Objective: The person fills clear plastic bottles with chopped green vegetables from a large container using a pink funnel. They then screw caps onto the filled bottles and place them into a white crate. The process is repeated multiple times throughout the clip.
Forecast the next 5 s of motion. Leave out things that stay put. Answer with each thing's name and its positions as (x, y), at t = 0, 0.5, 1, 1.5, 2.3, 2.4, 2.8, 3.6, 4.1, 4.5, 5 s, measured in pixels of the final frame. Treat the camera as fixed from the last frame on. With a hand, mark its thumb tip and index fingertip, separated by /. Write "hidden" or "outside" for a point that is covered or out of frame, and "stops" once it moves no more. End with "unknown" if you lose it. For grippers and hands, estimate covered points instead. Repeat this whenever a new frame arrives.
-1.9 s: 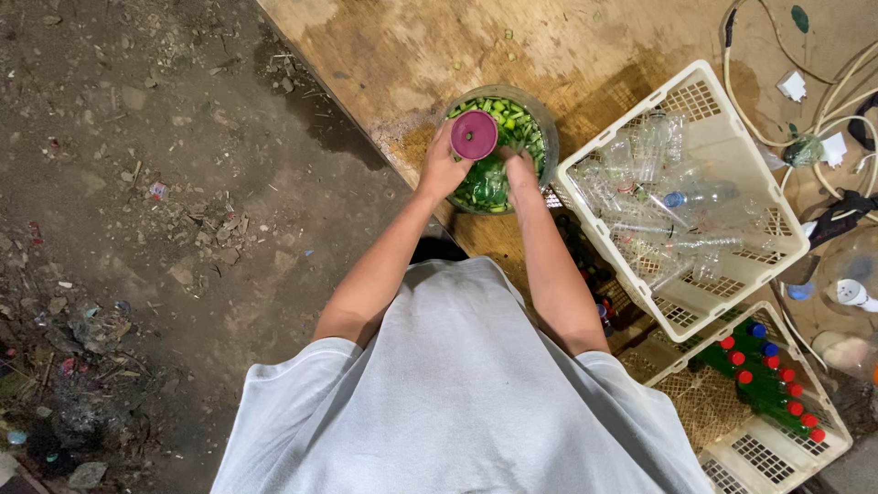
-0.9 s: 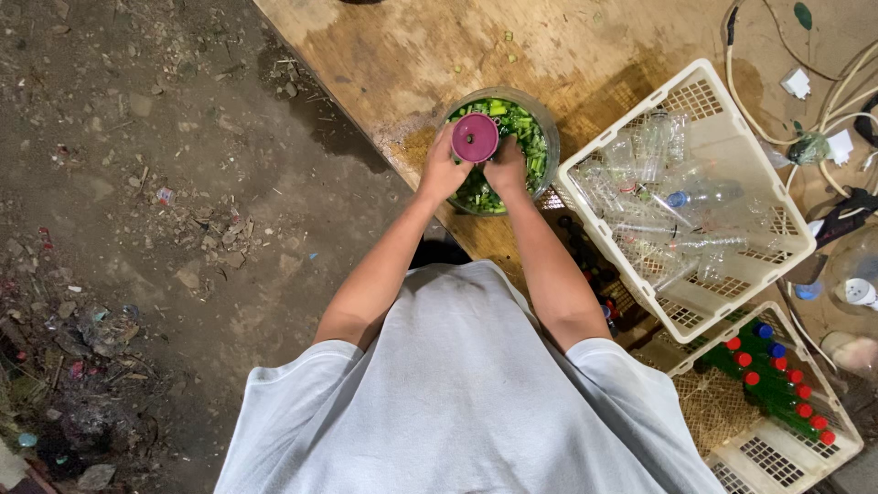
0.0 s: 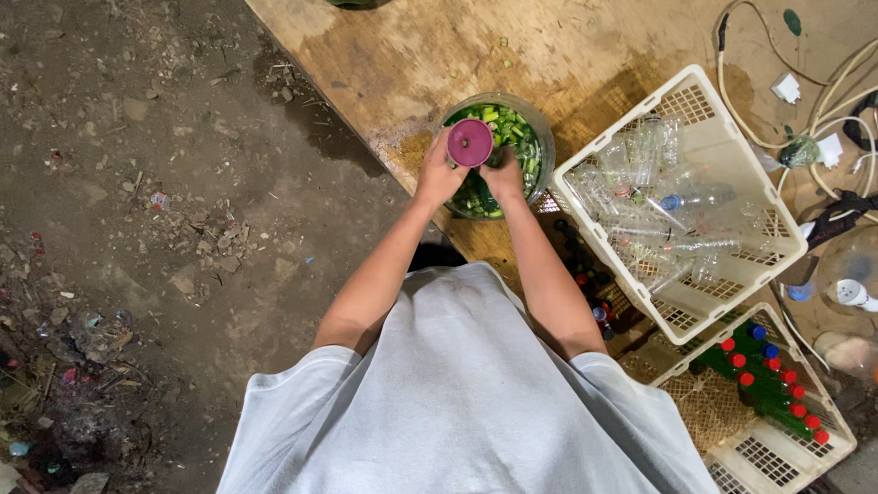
clear plastic scoop cup: hidden (499, 167) (525, 160) (519, 156) (519, 149) (519, 147) (519, 149) stops
right hand: (477, 162)/(493, 151) (507, 149)/(511, 138) (526, 131)/(529, 128) (515, 136)/(518, 130) (520, 138)/(525, 132) stops

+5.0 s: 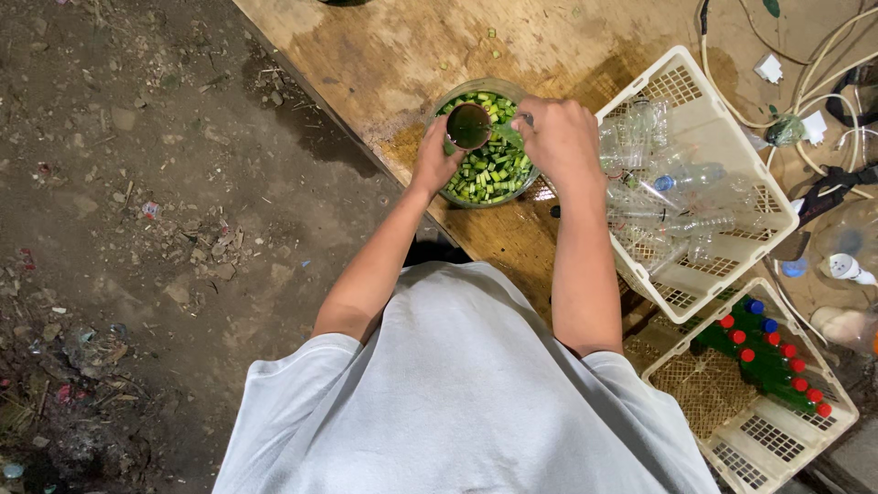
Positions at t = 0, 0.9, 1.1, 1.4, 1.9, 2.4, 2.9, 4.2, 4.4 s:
clear plastic scoop cup: (510, 130) (523, 117) (526, 117) (518, 121) (507, 138) (494, 160) (483, 169) hidden hidden
right hand: (514, 121)/(518, 115) (524, 105)/(533, 95) (520, 111)/(529, 102) (521, 120)/(522, 102) (510, 136)/(498, 113) (485, 151)/(498, 129) (487, 126)/(487, 127) (494, 116)/(493, 120) (491, 112)/(489, 125)

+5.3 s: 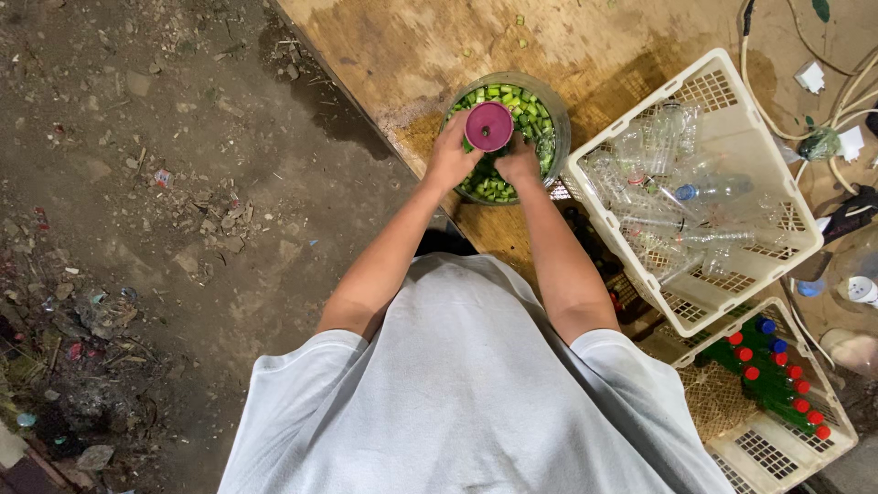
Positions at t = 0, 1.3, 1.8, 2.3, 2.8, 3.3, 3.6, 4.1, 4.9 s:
right hand: (500, 162)/(514, 133) (543, 127)/(553, 121) (545, 137)/(551, 133) (544, 141)/(552, 133) (545, 140)/(550, 133) (548, 143)/(552, 133) (548, 144)/(554, 131) (553, 145)/(552, 130) (557, 141)/(555, 127)

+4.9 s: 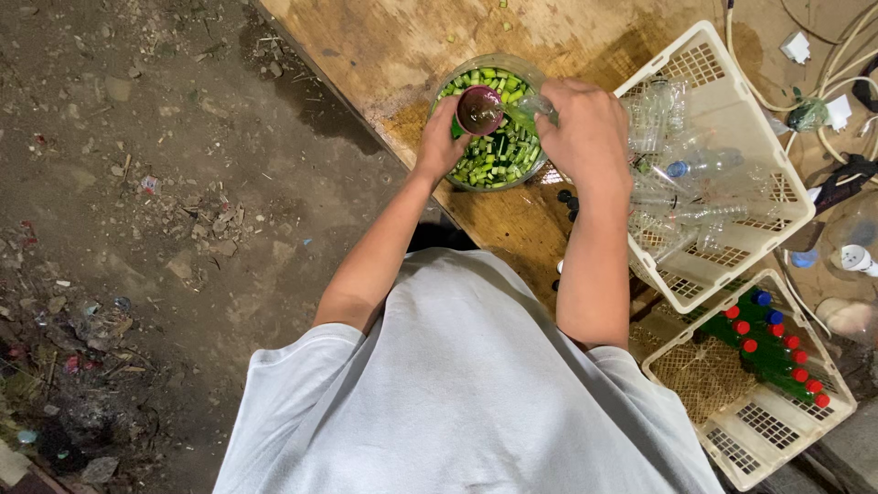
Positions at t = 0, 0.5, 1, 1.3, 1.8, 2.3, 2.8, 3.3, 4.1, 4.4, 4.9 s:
pink funnel: (480, 110) (481, 112) (482, 112) (482, 117) (480, 115) (505, 105) (501, 104) (492, 109) (458, 108) stops
clear plastic scoop cup: (530, 108) (529, 108) (534, 110) (516, 131) (486, 144) stops
small plastic bottle of green liquid: (457, 128) (458, 129) (458, 128) (457, 128) (459, 129) (468, 121) (468, 122) (466, 122) (462, 120) (500, 125) (561, 185)
left hand: (473, 135)/(468, 99) (472, 136)/(464, 99) (473, 135)/(459, 96) (476, 134)/(465, 99) (474, 134)/(467, 97) (472, 137)/(469, 100) (473, 134)/(468, 102) (472, 133)/(467, 103) (472, 131)/(465, 101) (508, 139)/(507, 104) (564, 199)/(576, 171)
right hand: (544, 117)/(542, 104) (542, 112)/(543, 98) (531, 110)/(541, 95) (509, 124)/(528, 96) (496, 109)/(489, 111) (522, 99)/(511, 103) (511, 115)/(503, 113) (500, 119)/(500, 126) (496, 141)/(493, 140) (509, 144)/(508, 146) (563, 195)/(561, 193)

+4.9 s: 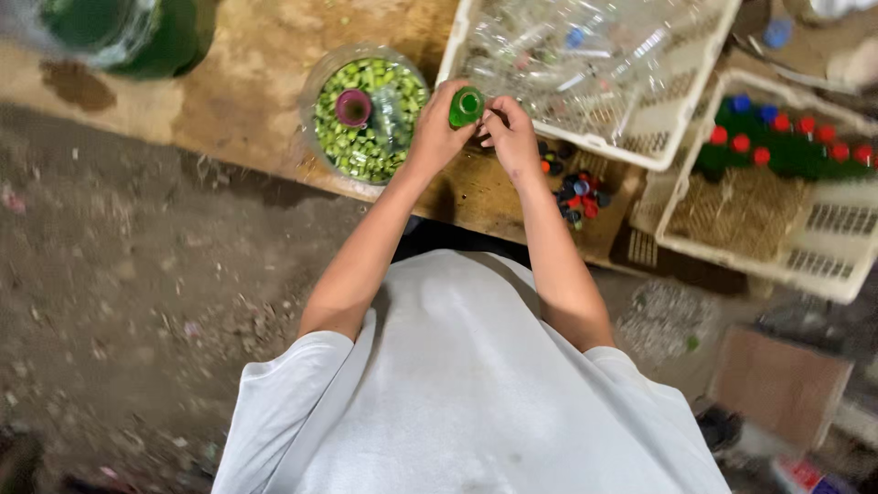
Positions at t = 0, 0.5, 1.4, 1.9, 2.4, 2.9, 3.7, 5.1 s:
small plastic bottle of green liquid: (465, 107) (543, 151) (560, 162) (558, 157) (558, 155) (579, 145) (590, 141) (606, 148)
orange bottle cap: hidden hidden hidden hidden (581, 147) (611, 133) (622, 128) (622, 141)
left hand: (477, 118)/(468, 86) (547, 165)/(553, 132) (560, 175)/(567, 143) (558, 171)/(564, 140) (559, 168)/(564, 140) (575, 160)/(589, 126) (598, 157)/(612, 119) (606, 154)/(611, 132)
right hand: (487, 113)/(484, 112) (562, 174)/(559, 170) (549, 191)/(549, 179) (556, 186)/(553, 173) (580, 144)/(585, 140) (611, 134)/(614, 123) (614, 136)/(631, 119) (609, 142)/(630, 141)

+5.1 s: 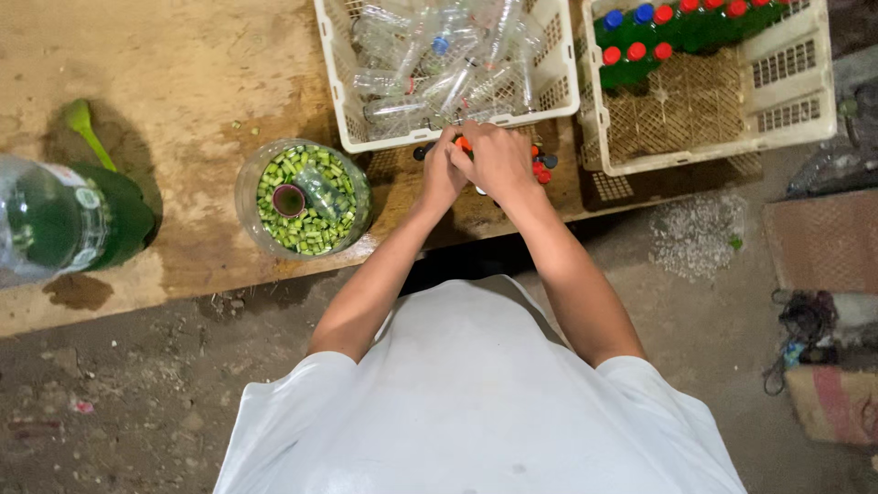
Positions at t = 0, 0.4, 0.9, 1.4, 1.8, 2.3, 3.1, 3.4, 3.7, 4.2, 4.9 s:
small plastic bottle of green liquid: (461, 151) (494, 154) (589, 165) (684, 153) (723, 118) (721, 82) (697, 53) (693, 50) (693, 54) (701, 48) (715, 35)
orange bottle cap: (462, 143) (497, 146) (606, 154) (699, 146) (738, 114) (732, 82) (704, 55) (698, 50) (699, 53) (709, 46) (723, 33)
left hand: (474, 153)/(465, 134) (501, 153)/(500, 133) (592, 179)/(592, 143) (680, 168)/(684, 131) (712, 136)/(722, 99) (710, 103)/(694, 86) (685, 80)/(676, 73) (689, 83)/(680, 64) (700, 81)/(690, 59) (693, 82)/(677, 65) (700, 82)/(684, 62)
right hand: (450, 149)/(472, 138) (485, 155)/(507, 137) (594, 158)/(620, 154) (684, 149)/(719, 137) (725, 117)/(760, 104) (728, 84)/(758, 68) (695, 63)/(716, 42) (692, 57)/(709, 42) (690, 60)/(705, 43) (700, 54)/(709, 33) (713, 44)/(722, 16)

